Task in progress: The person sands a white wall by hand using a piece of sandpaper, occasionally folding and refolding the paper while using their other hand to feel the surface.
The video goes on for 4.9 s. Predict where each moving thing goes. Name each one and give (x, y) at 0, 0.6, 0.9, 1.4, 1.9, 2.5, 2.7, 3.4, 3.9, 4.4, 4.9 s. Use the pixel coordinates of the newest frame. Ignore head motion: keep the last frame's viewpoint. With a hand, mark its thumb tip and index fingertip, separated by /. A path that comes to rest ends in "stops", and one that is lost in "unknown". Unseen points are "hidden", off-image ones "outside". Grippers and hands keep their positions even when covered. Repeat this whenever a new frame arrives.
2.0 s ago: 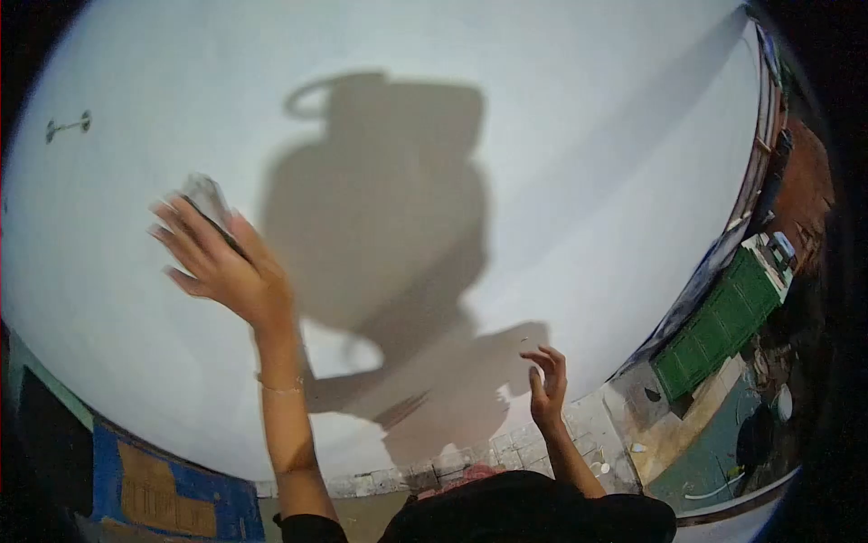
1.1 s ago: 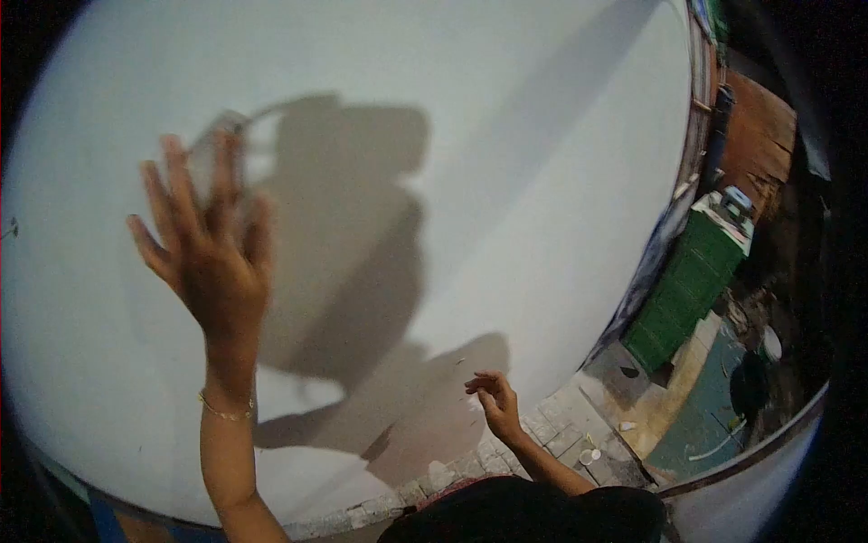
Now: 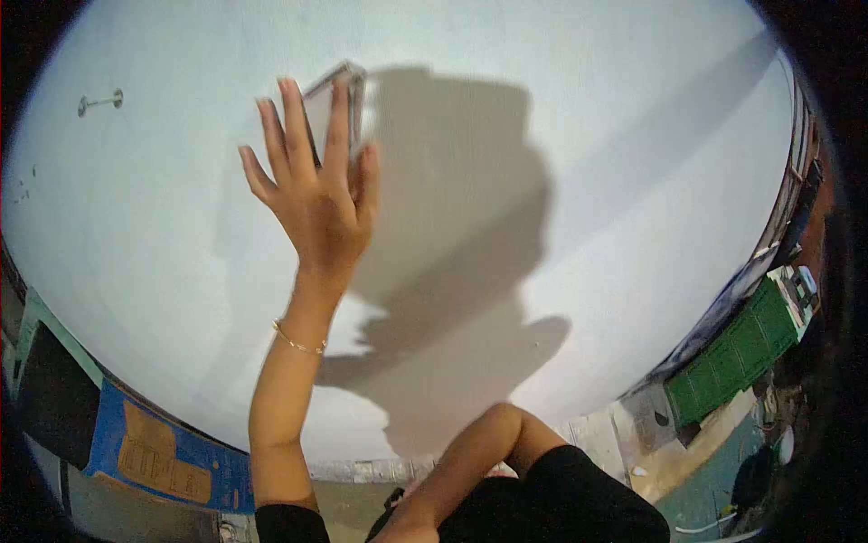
folded piece of sandpaper: (332, 109) (296, 75) (381, 118) (293, 187) (293, 262) (353, 316) (258, 315) (284, 384) (292, 425) (304, 442) (315, 436)
left hand: (375, 148)/(355, 91) (365, 127)/(329, 70) (450, 184)/(420, 120) (371, 229)/(324, 183) (340, 284)/(296, 255) (363, 325)/(330, 303) (298, 325)/(255, 311) (267, 393)/(269, 384) (283, 424)/(286, 417) (293, 429)/(296, 417) (305, 426)/(301, 415)
right hand: (468, 535)/outside (551, 377)/(525, 378) (554, 345)/(521, 364) (565, 338)/(520, 363) (566, 336)/(520, 362) (545, 360)/(521, 351) (538, 367)/(527, 347) (342, 431)/(352, 390) (302, 429)/(302, 411) (310, 439)/(310, 429) (321, 427)/(324, 417)

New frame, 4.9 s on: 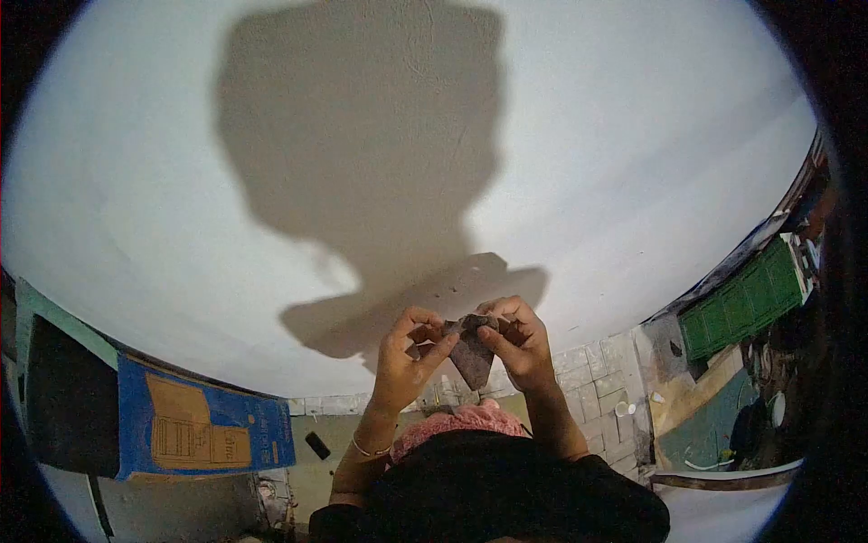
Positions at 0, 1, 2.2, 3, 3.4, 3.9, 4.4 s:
folded piece of sandpaper: (471, 349) (463, 354) (482, 352) (454, 336) (470, 324) (502, 271) (486, 276)
left hand: (451, 337)/(442, 323) (441, 336)/(434, 328) (464, 346)/(460, 335) (436, 340)/(419, 331) (427, 339)/(421, 331) (429, 330)/(430, 321) (425, 343)/(429, 338)
right hand: (483, 333)/(485, 317) (488, 339)/(489, 331) (498, 338)/(499, 330) (466, 363)/(455, 329) (483, 334)/(471, 307) (514, 270)/(500, 256) (498, 278)/(487, 261)

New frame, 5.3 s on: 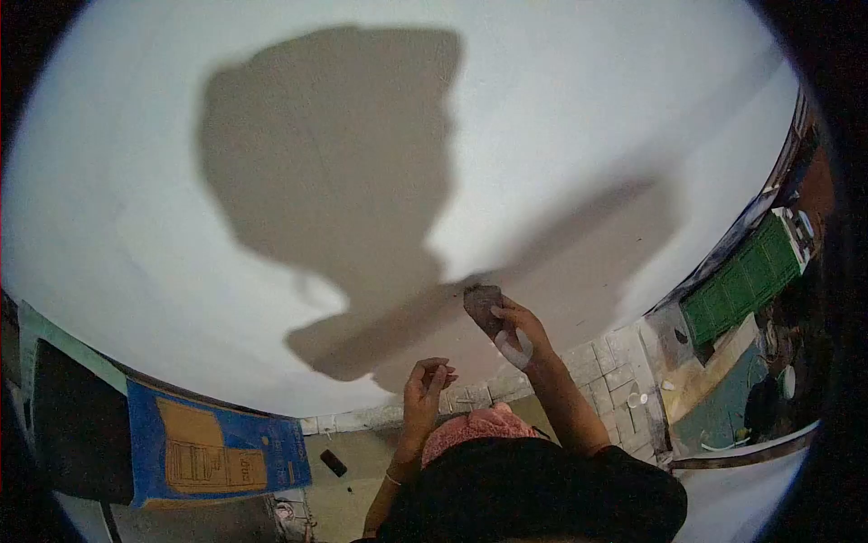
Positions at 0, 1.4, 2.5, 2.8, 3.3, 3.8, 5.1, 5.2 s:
folded piece of sandpaper: (484, 308) (586, 210) (648, 199) (531, 258) (520, 300) (531, 339) (543, 349) (543, 347)
left hand: (442, 367)/(446, 361) (449, 371)/(453, 367) (439, 363)/(441, 361) (504, 324)/(499, 316) (507, 331)/(495, 315) (522, 341)/(517, 340) (550, 369)/(524, 341) (553, 368)/(528, 342)
right hand: (494, 308)/(484, 293) (575, 242)/(580, 210) (615, 213)/(643, 194) (530, 279)/(523, 271) (538, 307)/(537, 302) (554, 340)/(549, 324) (563, 359)/(554, 347) (564, 356)/(555, 347)

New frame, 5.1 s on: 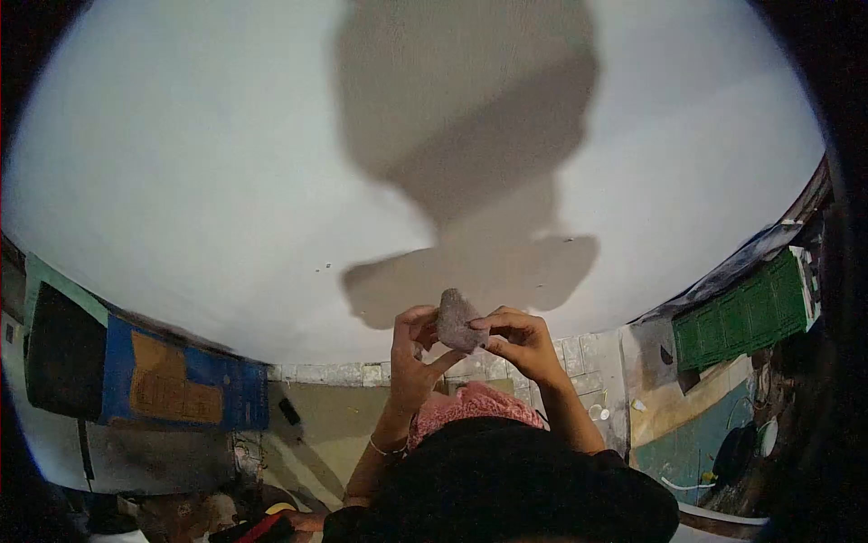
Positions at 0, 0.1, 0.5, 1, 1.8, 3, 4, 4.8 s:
folded piece of sandpaper: (457, 322) (457, 318) (461, 312) (458, 321) (463, 330) (472, 346) (471, 346) (449, 346)
left hand: (463, 351)/(432, 304) (465, 351)/(434, 305) (457, 334)/(454, 324) (446, 330)/(431, 315) (463, 337)/(446, 309) (453, 339)/(440, 316) (445, 347)/(428, 321) (443, 339)/(435, 337)
right hand: (485, 342)/(475, 323) (486, 339)/(476, 323) (491, 322)/(482, 327) (483, 325)/(478, 322) (480, 331)/(477, 321) (487, 346)/(487, 333) (490, 341)/(493, 334) (467, 353)/(462, 341)

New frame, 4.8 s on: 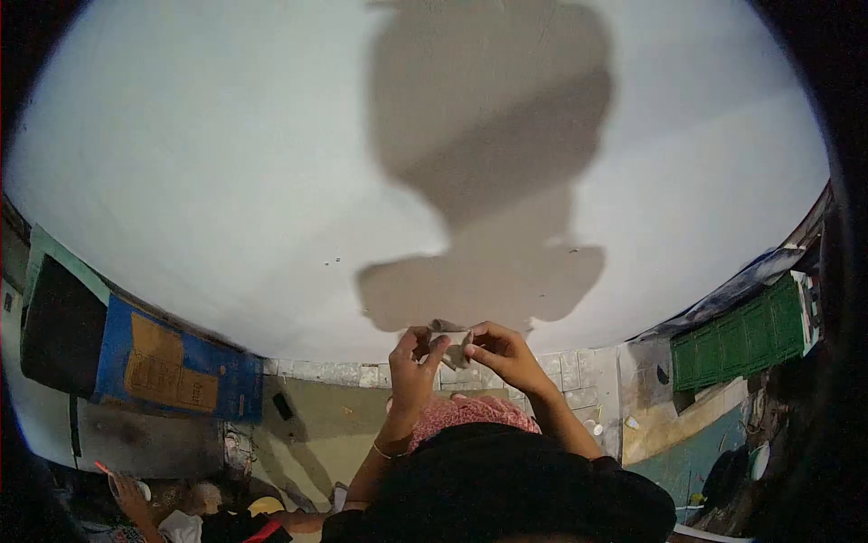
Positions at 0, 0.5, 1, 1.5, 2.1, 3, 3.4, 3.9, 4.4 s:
folded piece of sandpaper: (450, 345) (453, 336) (455, 331) (450, 304) (247, 151) outside (247, 13) (259, 82) (251, 113)
left hand: (445, 338)/(438, 335) (431, 329)/(430, 329) (447, 337)/(428, 304) (468, 351)/(469, 310) (267, 212)/(242, 165) outside (330, 37)/outside (270, 56)/(224, 11) (268, 138)/(240, 87)
right hand: (468, 353)/(463, 341) (479, 339)/(475, 327) (479, 346)/(465, 317) (475, 345)/(469, 307) (515, 333)/(504, 317) (548, 305)/(547, 294) (576, 257)/(579, 254) (577, 254)/(577, 255) (577, 261)/(578, 265)

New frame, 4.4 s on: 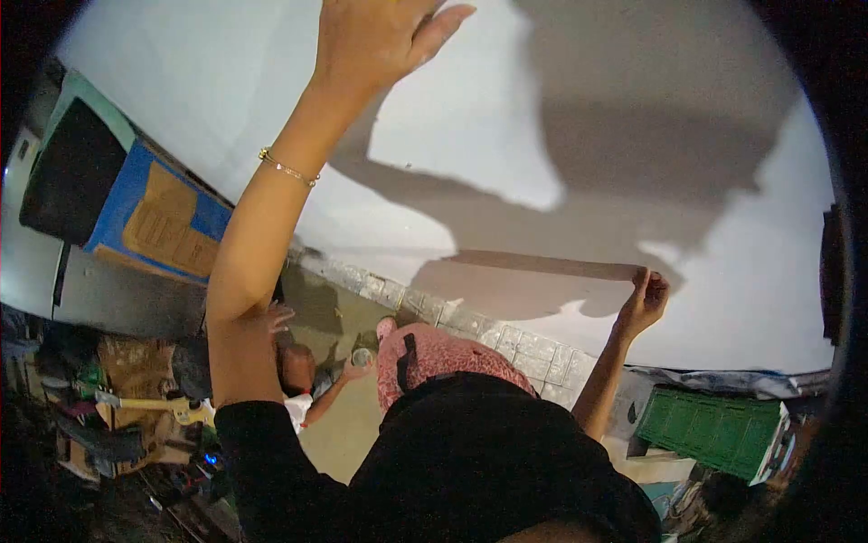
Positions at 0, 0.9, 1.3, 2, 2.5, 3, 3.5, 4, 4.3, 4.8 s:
folded piece of sandpaper: outside (386, 2) (396, 143) (413, 147) (469, 207) (503, 286) (489, 315) (499, 312) (510, 276) (488, 261)
left hand: outside (476, 53)/(424, 3) (444, 157)/(398, 136) (465, 169)/(430, 143) (495, 233)/(479, 214) (494, 283)/(494, 273) (477, 311)/(474, 306) (490, 302)/(485, 302) (503, 270)/(499, 270) (478, 257)/(475, 254)
right hand: (646, 271)/(645, 275) (644, 261)/(644, 268) (644, 261)/(644, 266) (644, 263)/(642, 267) (591, 272)/(590, 272) (522, 283)/(518, 279) (498, 312)/(504, 308) (504, 315)/(511, 314) (514, 281)/(520, 279) (491, 264)/(498, 263)

